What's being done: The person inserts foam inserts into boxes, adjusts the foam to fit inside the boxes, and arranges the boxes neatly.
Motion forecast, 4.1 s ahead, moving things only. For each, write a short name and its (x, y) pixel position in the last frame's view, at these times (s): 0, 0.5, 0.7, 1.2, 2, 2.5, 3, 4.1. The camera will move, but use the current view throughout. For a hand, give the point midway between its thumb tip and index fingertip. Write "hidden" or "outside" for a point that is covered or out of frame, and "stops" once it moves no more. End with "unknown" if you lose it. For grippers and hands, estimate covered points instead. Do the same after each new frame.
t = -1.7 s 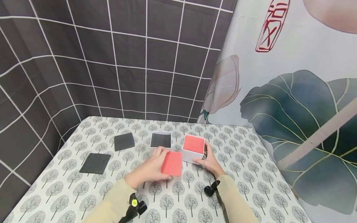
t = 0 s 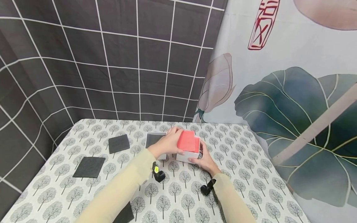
left hand: (187, 142) (192, 144) (193, 144) (194, 145) (194, 143) (190, 137) (186, 139) (184, 148)

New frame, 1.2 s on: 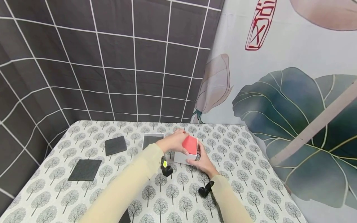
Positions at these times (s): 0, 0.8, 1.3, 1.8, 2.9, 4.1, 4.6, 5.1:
left hand: (191, 146) (192, 144) (187, 138) (183, 140) (182, 149) (198, 149) (198, 149) (195, 146)

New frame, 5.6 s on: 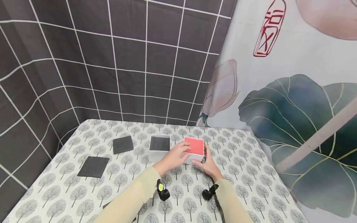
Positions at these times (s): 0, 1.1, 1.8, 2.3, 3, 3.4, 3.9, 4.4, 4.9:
black foam square: (107, 206) (107, 206) (107, 206) (114, 216) (116, 213) (118, 209) (121, 200) (125, 193) (127, 184)
left hand: (194, 152) (174, 169) (141, 186) (129, 206) (126, 211) (125, 209) (127, 201) (129, 193) (131, 185)
right hand: (202, 152) (194, 158) (168, 159) (168, 154) (167, 148) stops

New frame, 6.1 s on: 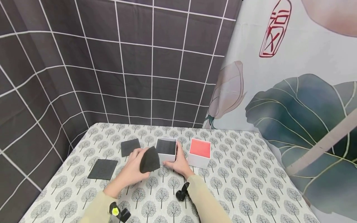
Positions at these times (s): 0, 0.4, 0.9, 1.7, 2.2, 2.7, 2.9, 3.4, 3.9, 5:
black foam square: (150, 160) (152, 155) (156, 150) (161, 147) (166, 146) stops
left hand: (151, 161) (153, 156) (157, 151) (163, 148) (168, 148) (169, 148) (170, 148) (170, 147) (169, 145) (162, 143)

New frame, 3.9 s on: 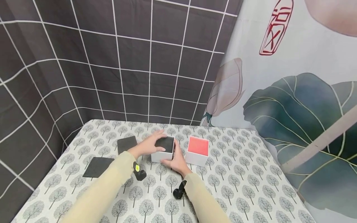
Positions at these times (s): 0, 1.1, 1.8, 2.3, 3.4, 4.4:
left hand: (168, 143) (160, 141) (167, 141) (173, 144) (161, 143) (141, 151)

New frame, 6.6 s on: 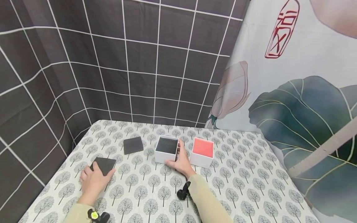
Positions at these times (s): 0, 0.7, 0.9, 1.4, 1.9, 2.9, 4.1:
black foam square: (103, 166) (104, 166) (103, 163) (107, 157) (115, 153) (132, 143) (155, 137)
left hand: (104, 167) (102, 168) (100, 167) (105, 160) (114, 156) (130, 146) (154, 139)

